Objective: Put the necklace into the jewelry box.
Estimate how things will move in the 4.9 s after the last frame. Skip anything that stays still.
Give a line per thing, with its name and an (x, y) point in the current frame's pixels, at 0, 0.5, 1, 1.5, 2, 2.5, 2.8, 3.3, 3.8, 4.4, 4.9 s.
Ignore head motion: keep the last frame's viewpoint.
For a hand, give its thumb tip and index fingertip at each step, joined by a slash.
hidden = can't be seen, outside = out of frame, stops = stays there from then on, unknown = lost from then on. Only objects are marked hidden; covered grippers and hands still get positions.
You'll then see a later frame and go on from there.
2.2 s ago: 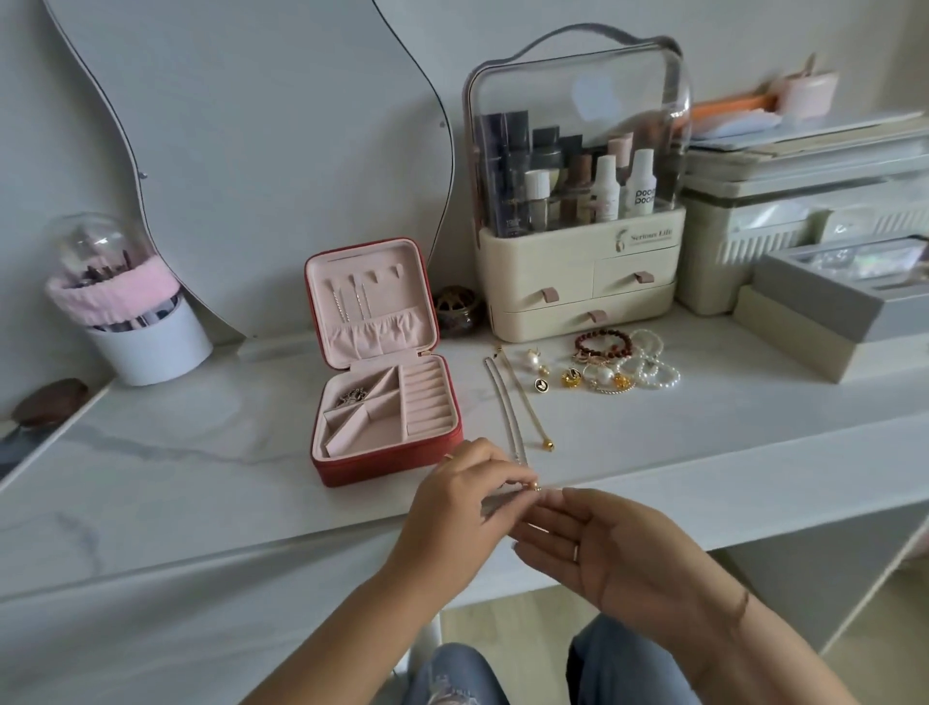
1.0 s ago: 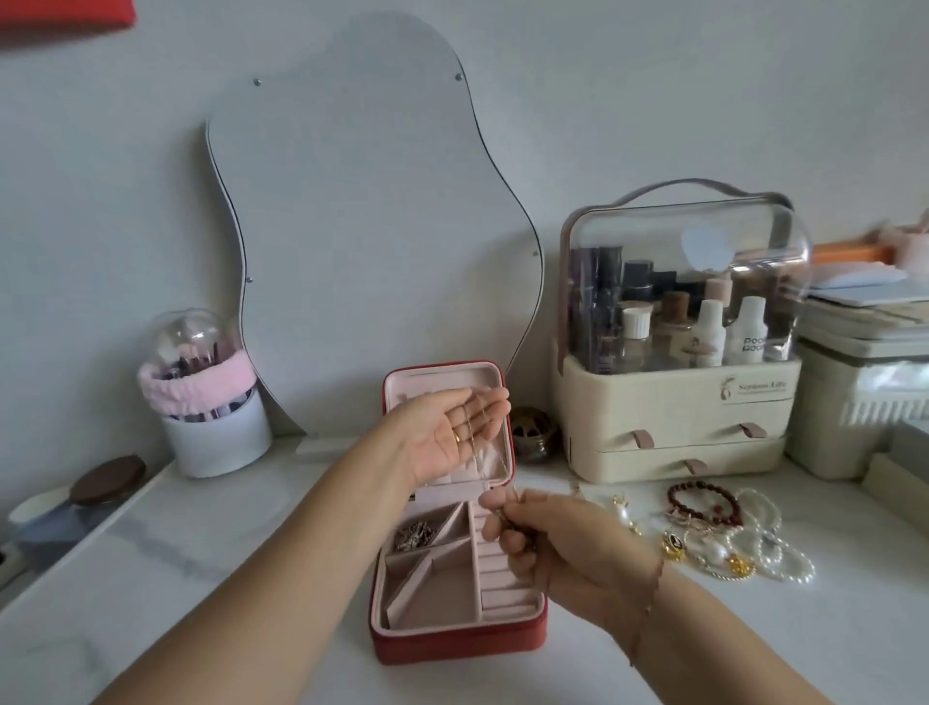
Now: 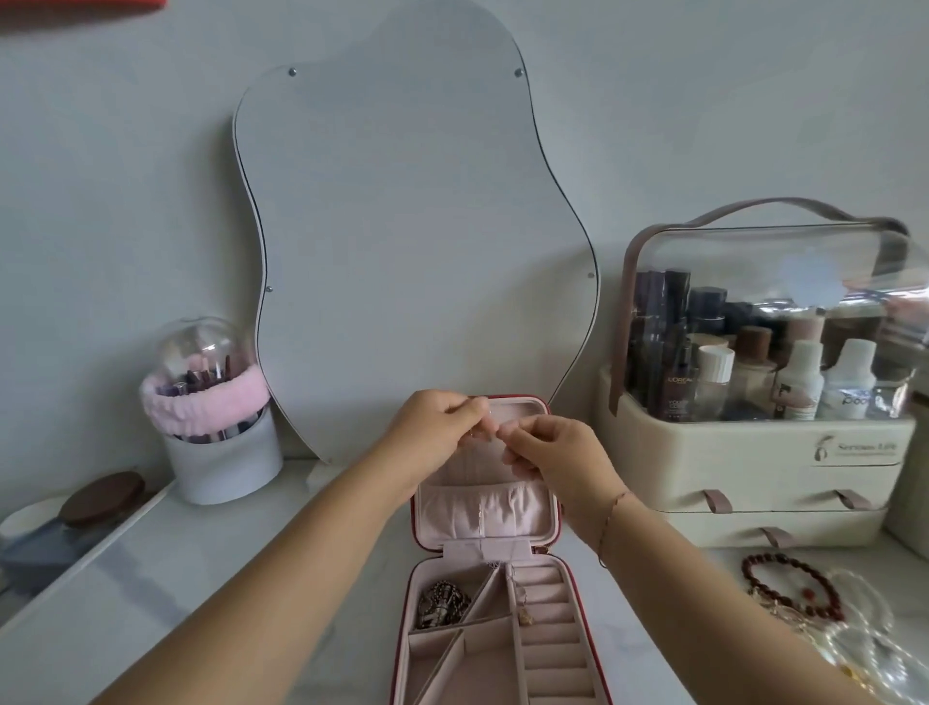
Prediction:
silver chain necklace: (509, 509) (509, 508) (514, 522) (510, 515) (506, 487) (495, 460) stops
gold pendant necklace: outside outside outside outside outside outside outside (706, 678) (721, 692) (711, 691) hidden
left hand: (483, 398)/(498, 426) (462, 415)/(463, 416) (507, 499)/(512, 500) (472, 487)/(486, 482) (475, 481)/(487, 500) (473, 475)/(487, 494) (532, 499)/(523, 517) outside outside (677, 650)/(682, 674) (630, 498)/(647, 510)
right hand: (498, 426)/(500, 441) (509, 405)/(519, 417) (516, 482)/(509, 496) (521, 543)/(526, 571) (524, 472)/(513, 490) (512, 449)/(504, 446) (623, 504)/(601, 522) outside outside (656, 569)/(639, 579) (611, 494)/(600, 493)

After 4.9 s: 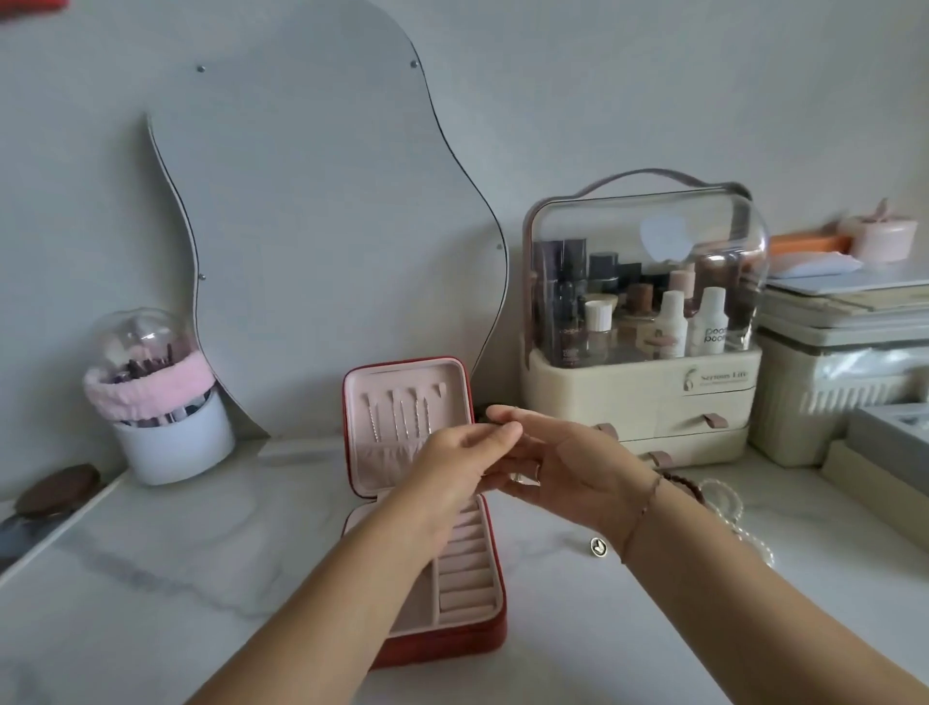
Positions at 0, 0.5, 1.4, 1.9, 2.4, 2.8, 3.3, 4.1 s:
gold pendant necklace: hidden hidden (448, 457) (453, 459) (462, 451) (467, 445) (445, 436) (429, 490)
left hand: (517, 427)/(531, 436) (470, 423)/(479, 435) (460, 390)/(473, 400) (453, 384)/(470, 392) (467, 386)/(482, 395) (461, 381)/(477, 388) (441, 359)/(454, 369) (453, 418)/(465, 432)
right hand: (499, 424)/(486, 422) (471, 412)/(451, 413) (451, 476)/(451, 485) (458, 446)/(471, 470) (462, 443)/(469, 469) (466, 452)/(469, 465) (451, 477)/(453, 483) (490, 424)/(495, 422)

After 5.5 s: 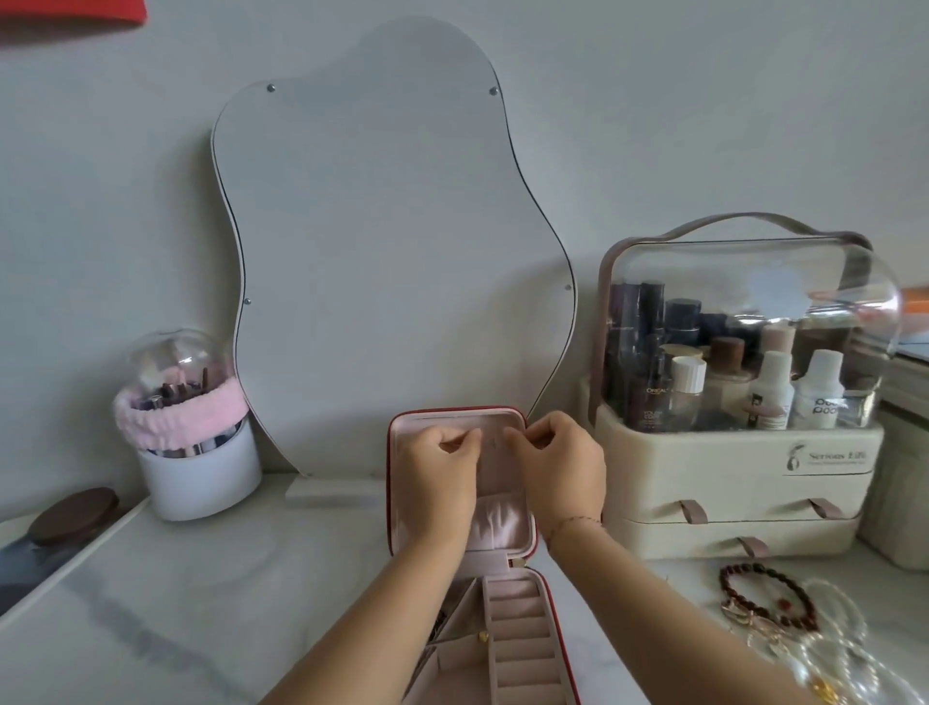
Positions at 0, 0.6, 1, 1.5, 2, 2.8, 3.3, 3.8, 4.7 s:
gold pendant necklace: (483, 538) (498, 527) (497, 520) (500, 526) (501, 531) (509, 539) (527, 535) (543, 532) (500, 479)
left hand: (472, 428)/(474, 451) (496, 468)/(499, 475) (480, 514)/(502, 540) (504, 560)/(493, 549) (511, 555)/(496, 549) (514, 565)/(529, 593) (468, 526)/(485, 553) (472, 477)/(479, 497) (465, 465)/(485, 497)
right hand: (511, 426)/(525, 442) (509, 461)/(520, 482) (500, 510)/(493, 533) (529, 551)/(512, 564) (525, 581)/(511, 593) (535, 574)/(517, 572) (538, 560)/(515, 572) (563, 523)/(533, 543) (516, 448)/(501, 441)

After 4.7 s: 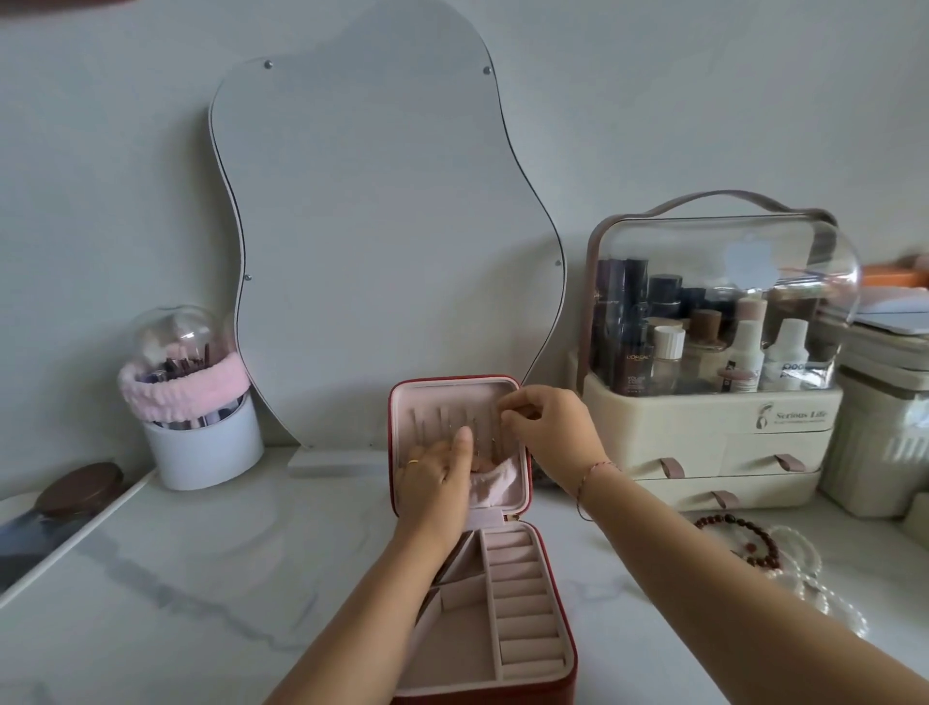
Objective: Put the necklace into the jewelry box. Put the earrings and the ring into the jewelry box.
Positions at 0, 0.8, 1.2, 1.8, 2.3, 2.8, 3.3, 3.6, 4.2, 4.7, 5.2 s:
red jewelry box with pink lining: (473, 538) (503, 545) (504, 532) (530, 542) stops
gold pendant necklace: (495, 443) (544, 438) stops
dark red bead bracelet: (740, 541) (740, 541) (740, 541) (726, 541) (650, 530) (529, 657) stops
white pearl bracelets: (829, 605) (829, 605) (829, 605) (829, 605) (829, 605) (829, 605) (829, 605) (829, 605) (847, 588) (778, 528) (536, 635)
left hand: (464, 426)/(481, 459) (424, 483)/(443, 479) (430, 462)/(438, 466) (469, 526)/(483, 515) (467, 547)/(475, 503) (463, 548)/(476, 503) (469, 543)/(476, 500) (463, 542)/(469, 499) stops
right hand: (510, 412)/(496, 406) (540, 506)/(533, 474) (764, 545)/(759, 538) (755, 539)/(755, 550) (660, 491)/(660, 495) (531, 611)/(516, 608) (718, 546)/(716, 542) (795, 584)/(817, 582) (820, 550)/(840, 585) (767, 505)/(760, 490) (534, 620)/(536, 613)

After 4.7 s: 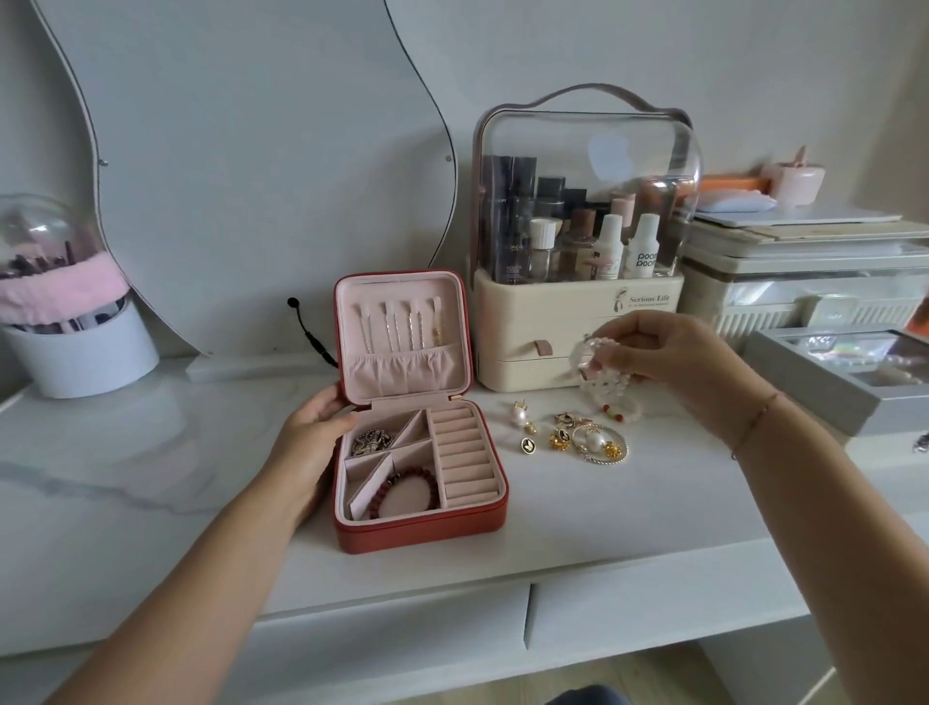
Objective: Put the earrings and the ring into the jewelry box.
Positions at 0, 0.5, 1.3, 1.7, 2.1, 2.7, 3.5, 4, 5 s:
white pearl bracelets: (599, 371) (408, 479) (389, 502) (395, 495) stops
pale bracelet with red beads: (617, 407) (617, 407) (617, 407) (617, 407) (612, 411) (451, 433) (398, 488) (407, 498) (407, 498)
right hand: (595, 356)/(594, 346) (408, 462)/(411, 458) (400, 479)/(379, 475) (604, 385)/(603, 383) (617, 405)/(625, 413) (462, 401)/(455, 391) (391, 490)/(380, 468) (610, 419)/(615, 420) (607, 416)/(601, 416)

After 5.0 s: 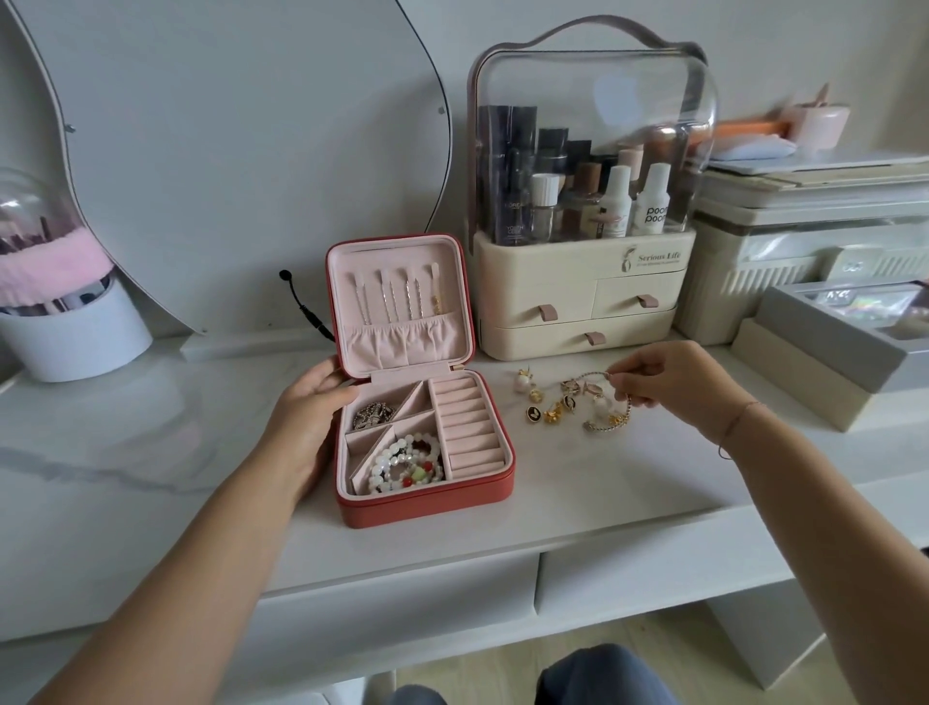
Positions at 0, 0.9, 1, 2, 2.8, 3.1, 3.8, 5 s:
thin metallic beaded bangle: (601, 401) (405, 453) (402, 459) (404, 464) stops
pearl and gold earring: (524, 381) (524, 381) (524, 381) (524, 381) (534, 377) (489, 353) (438, 386) (442, 385)
left hand: (357, 395)/(359, 352) (360, 397)/(361, 356) (360, 397)/(361, 356) (355, 397)/(357, 357) (346, 311)/(377, 335) (326, 313)/(369, 325) (338, 308)/(377, 313) (337, 306)/(376, 313)
right hand: (615, 381)/(609, 381) (420, 417)/(428, 429) (420, 425)/(424, 437) (360, 532)/(404, 482) (512, 390)/(514, 378) (483, 349)/(482, 349) (430, 384)/(433, 378) (494, 350)/(492, 342)

